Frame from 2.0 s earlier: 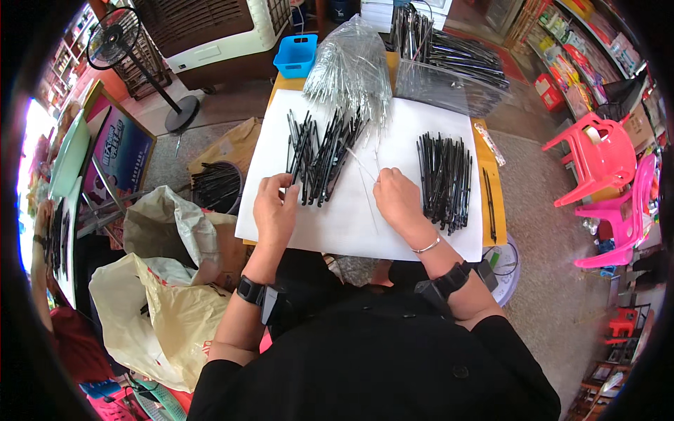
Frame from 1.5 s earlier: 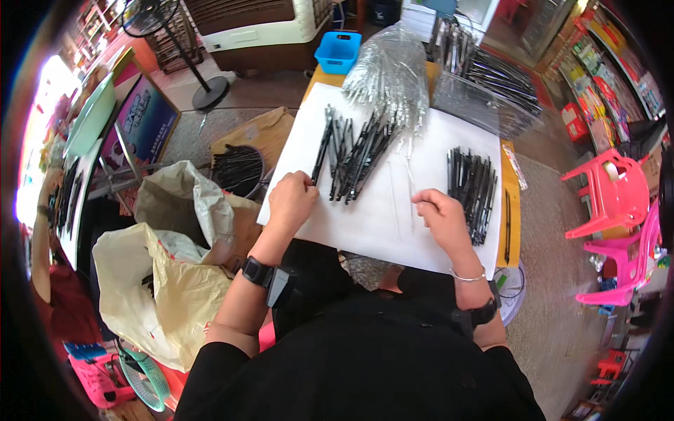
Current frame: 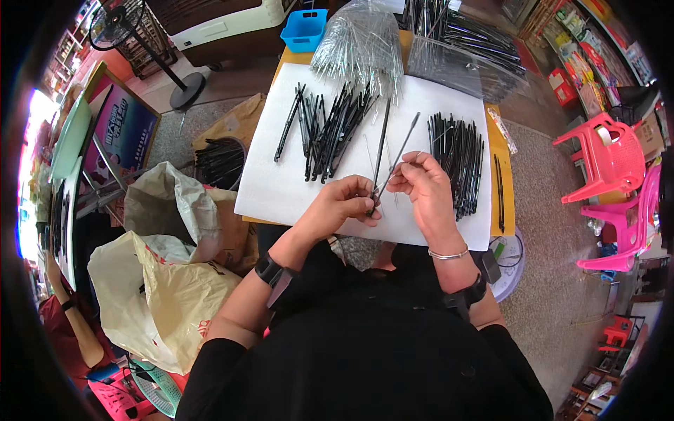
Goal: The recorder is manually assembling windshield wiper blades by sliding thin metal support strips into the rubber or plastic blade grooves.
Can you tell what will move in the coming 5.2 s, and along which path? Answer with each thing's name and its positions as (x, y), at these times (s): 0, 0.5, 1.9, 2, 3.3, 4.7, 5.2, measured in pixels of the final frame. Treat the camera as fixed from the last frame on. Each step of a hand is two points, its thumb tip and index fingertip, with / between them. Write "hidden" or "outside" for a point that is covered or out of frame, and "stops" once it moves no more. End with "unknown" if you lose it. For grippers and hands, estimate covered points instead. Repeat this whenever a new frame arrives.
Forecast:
black hinged rod: (383, 168) (384, 180) (374, 179) (376, 182) (380, 172) (366, 171) (390, 151)
thin silver metal wire: (404, 177) (397, 179) (389, 166) (389, 165) (394, 170) (386, 150) hidden
left hand: (372, 203)/(375, 197) (371, 205)/(376, 191) (370, 190)/(366, 190) (372, 195)/(370, 194) (387, 190)/(384, 183) (368, 188)/(371, 186) (381, 194)/(382, 187)
right hand: (408, 166)/(404, 159) (408, 170)/(402, 164) (401, 182)/(397, 177) (399, 181)/(394, 177) (398, 172)/(392, 172) (380, 174)/(380, 162) (385, 160)/(392, 149)

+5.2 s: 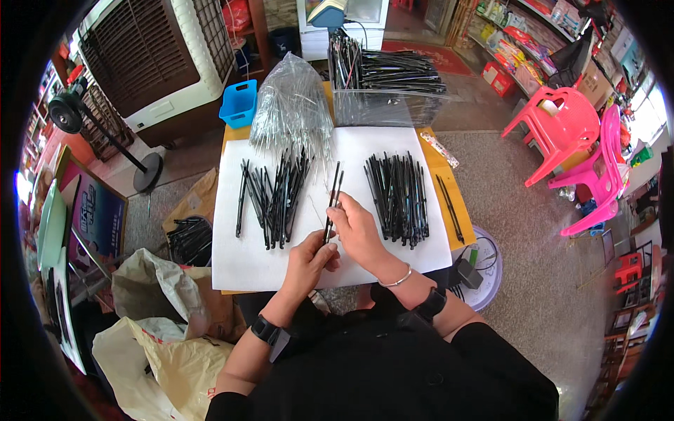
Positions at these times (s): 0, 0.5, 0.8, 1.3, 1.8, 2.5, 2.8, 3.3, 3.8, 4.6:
black hinged rod: (332, 205) (416, 161) (404, 184) hidden hidden hidden hidden hidden hidden hidden
black hinged rod: (241, 200) (241, 200) (240, 198) (229, 226) (288, 209) (315, 226) (319, 224) (326, 226) (329, 228) (312, 233)
thin silver metal wire: (316, 213) (316, 213) (316, 213) (316, 218) (343, 240) (356, 214) (353, 206) (334, 212) (328, 215) (321, 216)
left hand: (334, 245)/(334, 238) (284, 234)/(283, 228) (240, 223)/(234, 216) (227, 236)/(229, 233) (294, 241)/(289, 231) (310, 252)/(307, 238) (312, 254)/(311, 239) (316, 258)/(316, 243) (318, 259)/(318, 245) (308, 239)/(305, 240)
right hand: (329, 215)/(333, 203) (407, 181)/(415, 169) (392, 185)/(399, 172) (330, 234)/(337, 234) (346, 227)/(345, 227) (360, 209)/(358, 207) (353, 212)/(347, 211) (336, 221)/(331, 222) (332, 223)/(328, 224) (334, 228)/(327, 222)

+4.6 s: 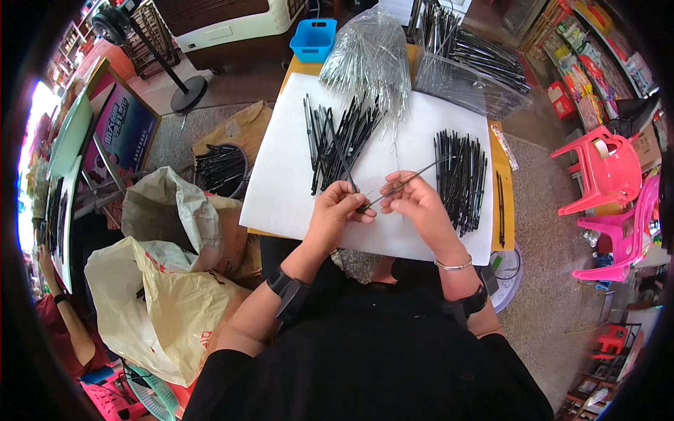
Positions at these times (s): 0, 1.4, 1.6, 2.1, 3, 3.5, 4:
black hinged rod: (369, 189) (377, 190) (377, 190) (380, 190) (429, 163) stops
thin silver metal wire: (396, 156) (396, 156) (396, 156) (396, 156) (396, 156) (397, 176) (393, 175)
left hand: (361, 195)/(358, 195) (386, 202)/(388, 199) (385, 201)/(386, 200) (389, 214)/(384, 204) (322, 178)/(309, 167) (305, 186)/(300, 185) (295, 195)/(293, 189)
right hand: (397, 192)/(390, 184) (399, 188)/(393, 184) (396, 186)/(395, 175) (391, 182)/(395, 167) (397, 189)/(399, 182) (401, 191)/(404, 175) (394, 198)/(388, 191)

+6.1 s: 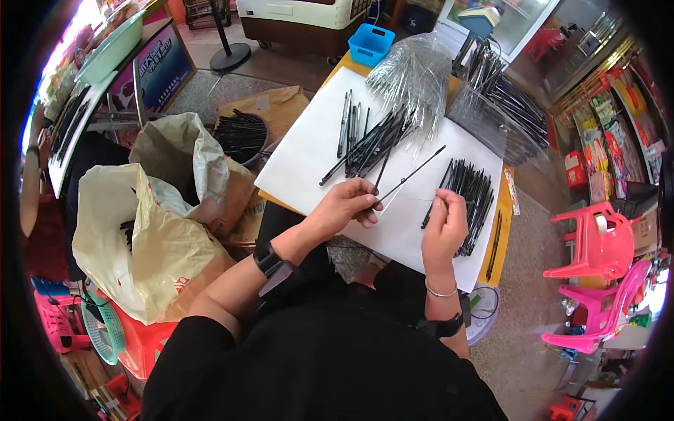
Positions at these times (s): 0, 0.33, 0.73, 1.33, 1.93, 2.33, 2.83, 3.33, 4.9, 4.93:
black hinged rod: (390, 177) (401, 175) (400, 180) (399, 183) (398, 184) (398, 183) (401, 187) (400, 188) (397, 195) (397, 195)
thin silver metal wire: (430, 200) (445, 194) (421, 193) (409, 177) (406, 179) (409, 178) (408, 183) (413, 190) (410, 184) (410, 184)
left hand: (370, 195)/(374, 195) (380, 207)/(384, 203) (379, 209)/(384, 202) (377, 209)/(383, 202) (377, 209)/(383, 201) (376, 210)/(383, 201) (378, 213)/(385, 203) (377, 211)/(383, 202) (380, 213)/(380, 210) (380, 213)/(379, 210)
right hand: (439, 202)/(439, 197) (431, 196)/(431, 189) (415, 196)/(414, 190) (414, 196)/(413, 188) (415, 196)/(413, 188) (411, 194)/(409, 186) (407, 194)/(405, 190) (410, 193)/(406, 190) (401, 193)/(398, 191) (401, 192)/(397, 191)

